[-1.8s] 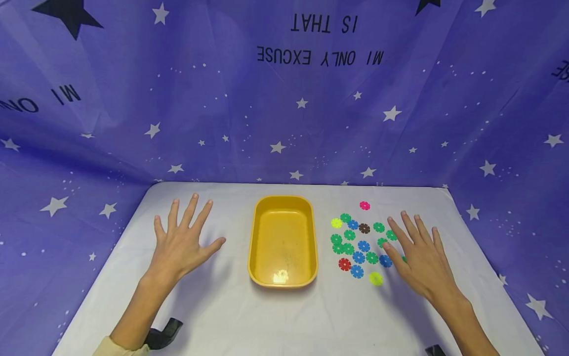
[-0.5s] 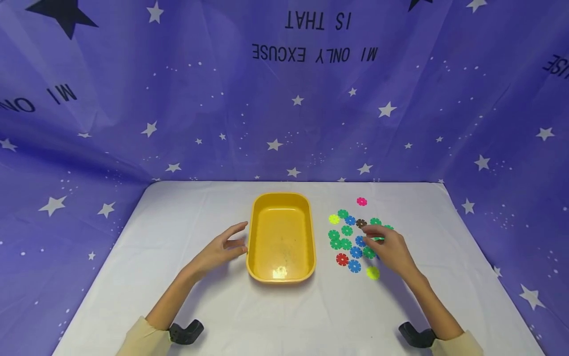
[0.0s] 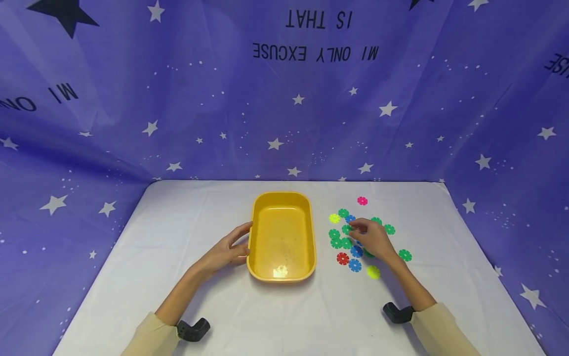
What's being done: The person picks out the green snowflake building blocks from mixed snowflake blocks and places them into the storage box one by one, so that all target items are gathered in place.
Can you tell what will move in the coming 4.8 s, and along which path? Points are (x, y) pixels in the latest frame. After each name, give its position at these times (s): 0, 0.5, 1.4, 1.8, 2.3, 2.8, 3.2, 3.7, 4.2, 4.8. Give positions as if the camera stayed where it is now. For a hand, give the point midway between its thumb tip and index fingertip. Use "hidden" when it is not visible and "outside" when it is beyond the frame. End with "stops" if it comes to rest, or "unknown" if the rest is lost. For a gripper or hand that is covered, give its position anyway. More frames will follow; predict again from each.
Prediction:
green snowflake block: (347, 229) (347, 229) (299, 238) (271, 249) (263, 262) stops
green snowflake block: (334, 234) (334, 234) (334, 234) (334, 234) (334, 234) (334, 234) (334, 234) (334, 234) (334, 234) (318, 228)
right hand: (350, 230) (347, 230) (299, 234) (272, 247) (265, 260) (273, 246) (322, 224) (335, 233) (334, 234) (316, 226)

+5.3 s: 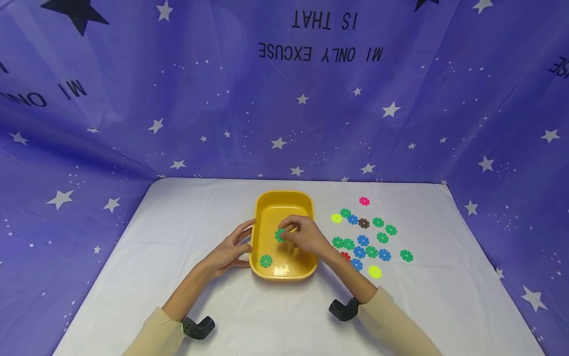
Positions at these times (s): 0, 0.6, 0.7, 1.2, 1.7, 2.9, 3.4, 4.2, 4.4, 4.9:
green snowflake block: (280, 235) (269, 244) stops
green snowflake block: (338, 242) (338, 242) (338, 242) (338, 242) hidden (338, 242) (337, 239) (283, 222) (275, 225) (270, 233)
right hand: (278, 235) (269, 243) (270, 245) (268, 246) (291, 230) (338, 242) (337, 237) (284, 221) (275, 224) (271, 231)

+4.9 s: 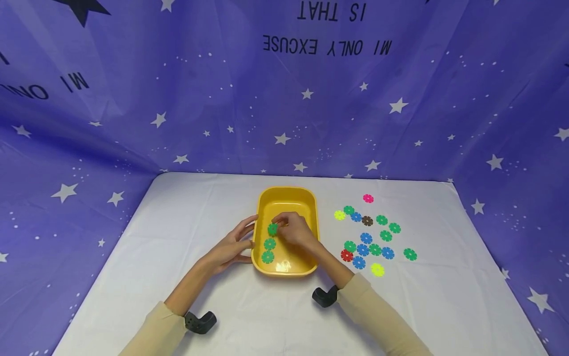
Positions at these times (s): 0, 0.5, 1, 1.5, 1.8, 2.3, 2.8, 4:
green snowflake block: (350, 246) (350, 246) (350, 246) (350, 246) (350, 246) (350, 246) (351, 246) (304, 210)
right hand: (274, 227) (272, 229) (276, 226) (318, 221) (350, 230) (354, 244) (353, 247) (305, 208)

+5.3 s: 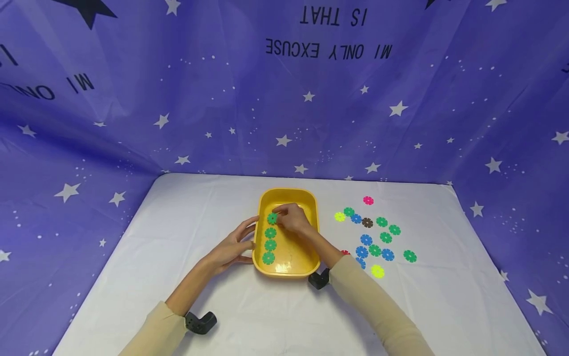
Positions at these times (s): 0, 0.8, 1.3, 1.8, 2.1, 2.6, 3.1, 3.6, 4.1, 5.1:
green snowflake block: (349, 212) (349, 212) (349, 212) (349, 212) (349, 212) (349, 211) (347, 205) (320, 195) (287, 195) (274, 207)
right hand: (274, 217) (282, 212) (338, 198) (352, 210) (351, 211) (352, 211) (348, 203) (320, 192) (287, 193) (275, 206)

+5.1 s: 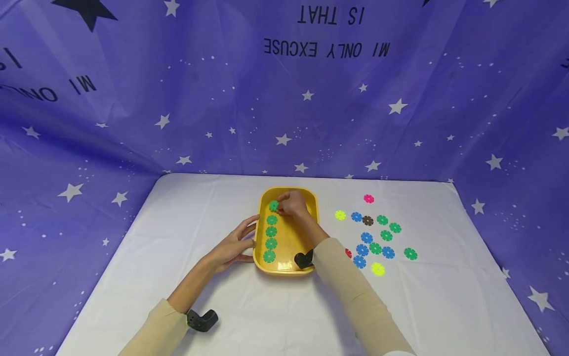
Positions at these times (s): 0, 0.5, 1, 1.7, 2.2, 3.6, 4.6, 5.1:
green snowflake block: (396, 227) (396, 227) (396, 227) (396, 227) (396, 227) (396, 227) (371, 222) (319, 231)
right hand: (275, 205) (275, 207) (274, 203) (322, 194) (386, 212) (400, 229) (375, 221) (319, 230)

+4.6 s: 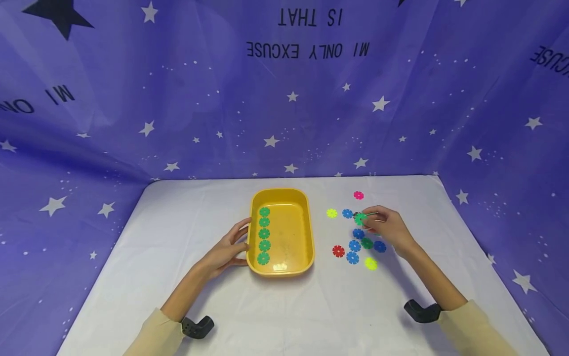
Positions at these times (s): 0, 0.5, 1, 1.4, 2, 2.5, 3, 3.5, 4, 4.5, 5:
green snowflake block: (361, 219) (310, 230) (282, 244) (276, 252) (276, 256) stops
green snowflake block: (372, 215) (372, 215) (372, 215) (372, 215) (372, 215) (372, 215) (372, 215) (372, 215) (372, 215) (374, 215) (353, 212)
right hand: (365, 217) (310, 229) (280, 243) (277, 249) (278, 255) (277, 253) (309, 225) (368, 212) (374, 215) (376, 215) (354, 212)

